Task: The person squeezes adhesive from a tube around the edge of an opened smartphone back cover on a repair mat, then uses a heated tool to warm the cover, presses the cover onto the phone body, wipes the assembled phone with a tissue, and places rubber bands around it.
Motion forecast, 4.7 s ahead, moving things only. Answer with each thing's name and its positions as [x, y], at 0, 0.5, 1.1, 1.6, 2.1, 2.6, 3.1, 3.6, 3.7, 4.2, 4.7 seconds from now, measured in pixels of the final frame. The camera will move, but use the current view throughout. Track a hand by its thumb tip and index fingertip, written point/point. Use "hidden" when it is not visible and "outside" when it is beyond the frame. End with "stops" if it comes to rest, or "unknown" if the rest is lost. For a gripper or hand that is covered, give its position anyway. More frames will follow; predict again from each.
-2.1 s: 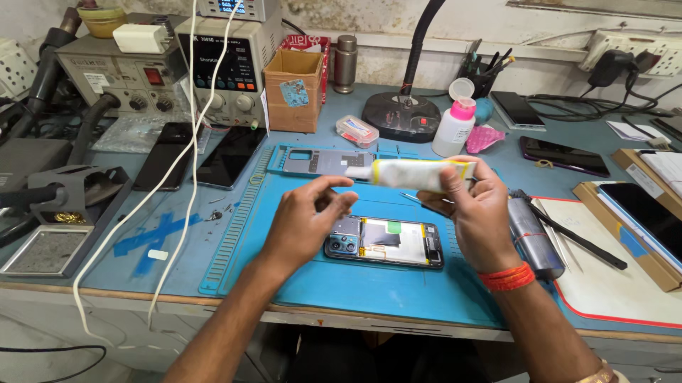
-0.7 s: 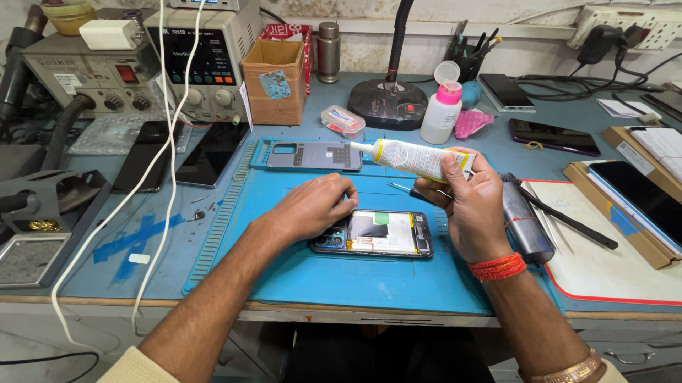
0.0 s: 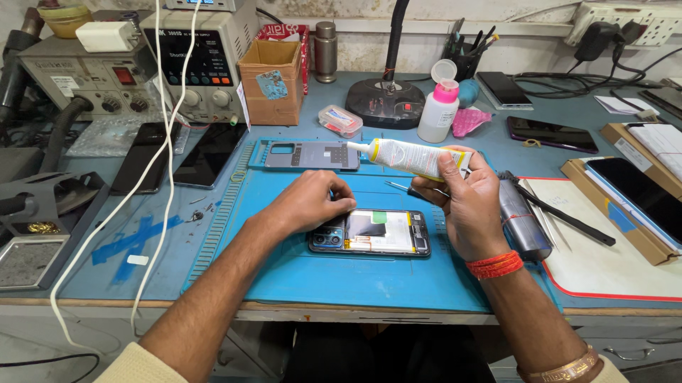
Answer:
white and yellow adhesive tube: [418, 159] [418, 159] [418, 159] [418, 159] [417, 159] [413, 163] [406, 168] [383, 188] [385, 188] [378, 191] [395, 200]
small white tube cap with pin: [354, 146] [355, 145] [354, 146] [354, 145] [354, 146] [349, 154] [341, 162] [319, 200] [318, 201] [317, 203] [276, 208]
left hand: [352, 205]/[349, 201] [353, 208]/[348, 207] [350, 211]/[352, 208] [349, 213]/[353, 207] [356, 209]/[348, 208] [351, 189]/[341, 195] [277, 180]/[268, 202] [318, 219]/[314, 196] [321, 209]/[314, 202] [318, 201]/[315, 210] [272, 197]/[270, 231]
right hand: [446, 154]/[440, 152] [448, 154]/[440, 153] [447, 154]/[439, 154] [448, 154]/[441, 153] [447, 154]/[440, 154] [441, 158]/[433, 158] [435, 161]/[426, 160] [412, 176]/[403, 176] [414, 177]/[405, 173] [401, 189]/[399, 176] [411, 194]/[412, 185]

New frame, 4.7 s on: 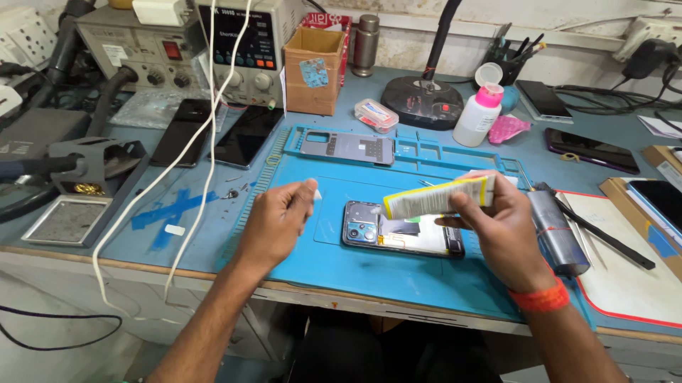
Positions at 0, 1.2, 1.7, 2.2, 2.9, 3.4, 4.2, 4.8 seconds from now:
white and yellow adhesive tube: [437, 198] [436, 236] [432, 234] [425, 233] [416, 233] [411, 229] [395, 225] [388, 217]
right hand: [456, 193]/[456, 185] [453, 240]/[456, 221] [447, 238]/[449, 219] [442, 236]/[445, 219] [432, 234]/[434, 219] [425, 231]/[429, 215] [405, 229]/[411, 210] [398, 218]/[406, 202]

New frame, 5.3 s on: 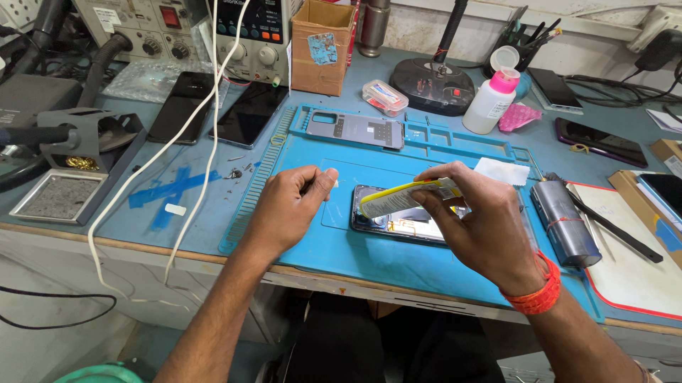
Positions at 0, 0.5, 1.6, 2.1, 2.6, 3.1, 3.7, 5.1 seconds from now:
white and yellow adhesive tube: [405, 197] [405, 192] [406, 181] [405, 179] [406, 175] [406, 171] [410, 166] [423, 168]
right hand: [415, 198]/[425, 179] [415, 192]/[424, 175] [414, 181]/[423, 163] [415, 178]/[422, 161] [416, 174]/[422, 159] [413, 170]/[420, 155] [416, 165]/[423, 149] [432, 167]/[440, 151]

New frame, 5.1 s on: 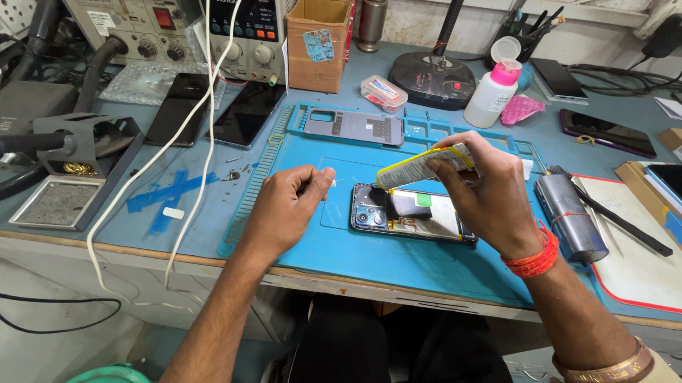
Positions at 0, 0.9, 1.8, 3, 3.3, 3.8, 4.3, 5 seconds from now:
white and yellow adhesive tube: [422, 166] [438, 168] [449, 171] [465, 174] [470, 175] [479, 176] [485, 178] [502, 178]
small white tube cap with pin: [332, 182] [332, 183] [333, 182] [334, 183] [334, 183] [335, 183] [334, 183] [349, 181]
left hand: [331, 172]/[322, 200] [333, 172]/[319, 201] [333, 172]/[320, 203] [333, 172]/[319, 202] [333, 171]/[319, 202] [334, 171]/[319, 203] [334, 172]/[320, 201] [349, 185]/[338, 187]
right hand: [431, 165]/[439, 147] [445, 167]/[456, 150] [459, 170]/[470, 153] [475, 172]/[486, 157] [482, 173]/[493, 157] [489, 175]/[499, 158] [495, 177]/[506, 161] [510, 181]/[523, 163]

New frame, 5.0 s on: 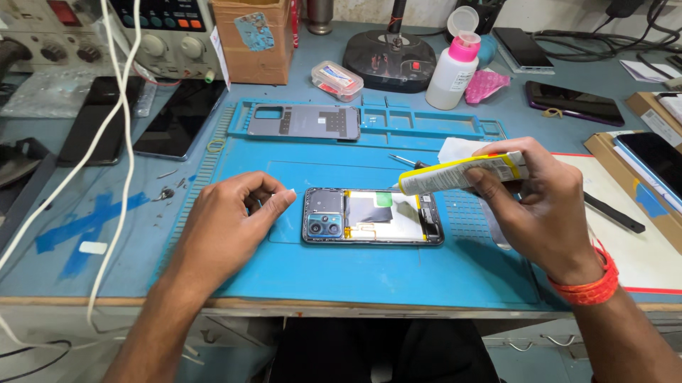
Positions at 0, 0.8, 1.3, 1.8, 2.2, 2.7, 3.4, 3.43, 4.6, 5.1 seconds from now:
white and yellow adhesive tube: [460, 173] [462, 165] [455, 169] [452, 161] [450, 161] [452, 160] [454, 161] [454, 160] [465, 162] [469, 164]
small white tube cap with pin: [291, 191] [317, 164] [313, 162] [313, 168] stops
left hand: [291, 197]/[281, 199] [314, 166]/[309, 163] [310, 164]/[309, 162] [310, 170]/[310, 169] stops
right hand: [469, 176]/[482, 155] [477, 162]/[483, 152] [473, 167]/[478, 155] [466, 159]/[468, 147] [465, 163]/[468, 149] [463, 158]/[467, 146] [468, 161]/[473, 147] [467, 161]/[472, 147] [478, 162]/[484, 145] [485, 163]/[490, 145]

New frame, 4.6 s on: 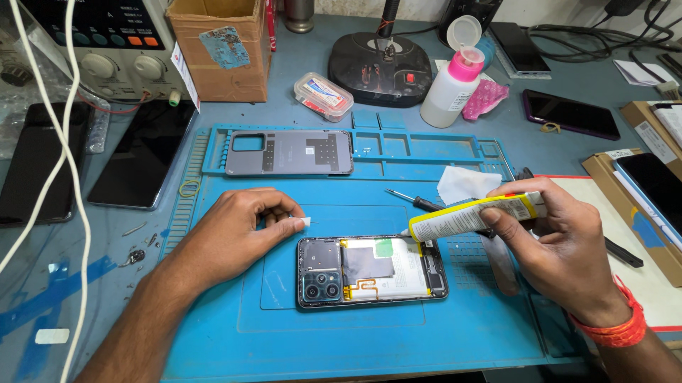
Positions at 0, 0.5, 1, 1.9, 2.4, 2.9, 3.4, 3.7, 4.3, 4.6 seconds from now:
white and yellow adhesive tube: [473, 216] [477, 217] [486, 217] [496, 217] [505, 219] [505, 219] [513, 220] [516, 221] [520, 224] [522, 229]
right hand: [489, 217]/[494, 198] [496, 219]/[500, 197] [501, 218]/[508, 197] [511, 218]/[519, 197] [521, 221]/[528, 200] [522, 220]/[527, 199] [529, 222]/[536, 201] [532, 222]/[538, 201] [537, 225]/[543, 207] [540, 230]/[546, 210]

